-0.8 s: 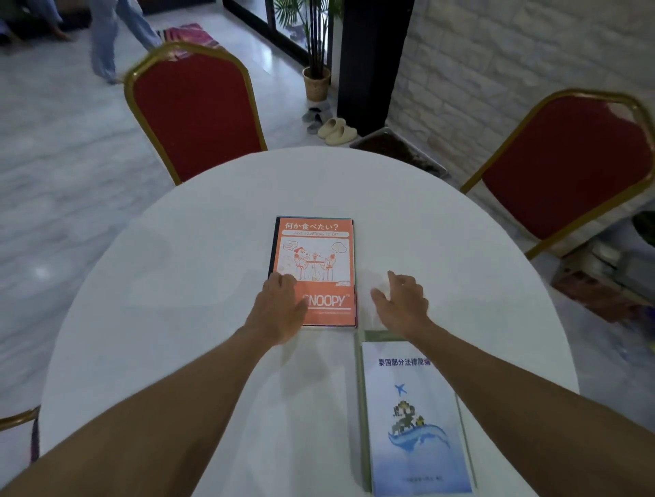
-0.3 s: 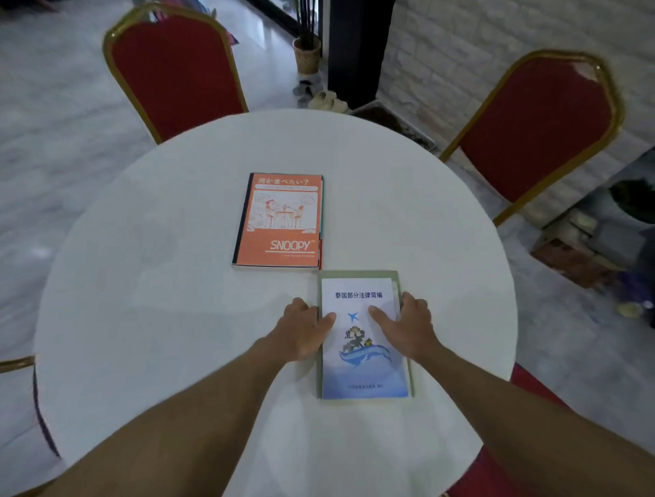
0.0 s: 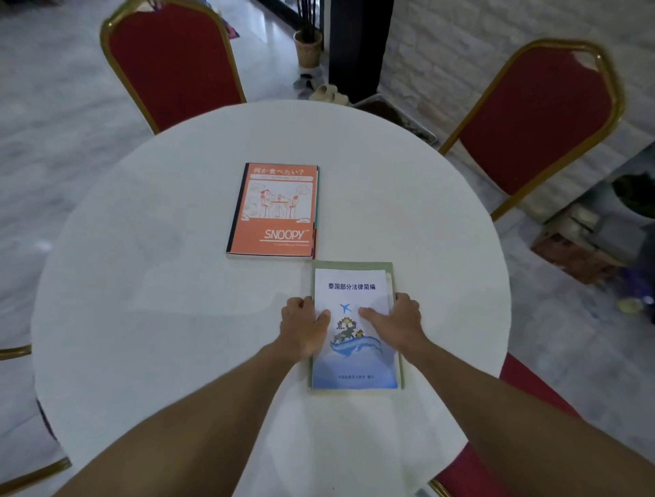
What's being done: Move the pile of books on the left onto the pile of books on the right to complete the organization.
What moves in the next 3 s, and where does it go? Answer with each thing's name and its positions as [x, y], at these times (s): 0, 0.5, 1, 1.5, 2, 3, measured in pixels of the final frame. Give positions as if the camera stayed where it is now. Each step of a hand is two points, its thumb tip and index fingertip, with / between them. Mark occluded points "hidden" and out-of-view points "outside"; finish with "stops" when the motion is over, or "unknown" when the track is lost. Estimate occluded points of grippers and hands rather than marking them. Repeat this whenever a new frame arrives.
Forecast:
book pile with white-and-blue cover on top: [355, 326] [339, 298] [291, 227] [274, 206] [273, 206] [279, 208]
left hand: [324, 310]/[314, 312] [308, 281]/[302, 280] [267, 211]/[255, 201] [249, 190]/[244, 196] [244, 190]/[249, 185] [257, 188]/[250, 187]
right hand: [358, 308]/[388, 303] [352, 281]/[371, 273] [306, 218]/[317, 213] [287, 190]/[302, 196] [290, 198]/[306, 186] [297, 196]/[316, 188]

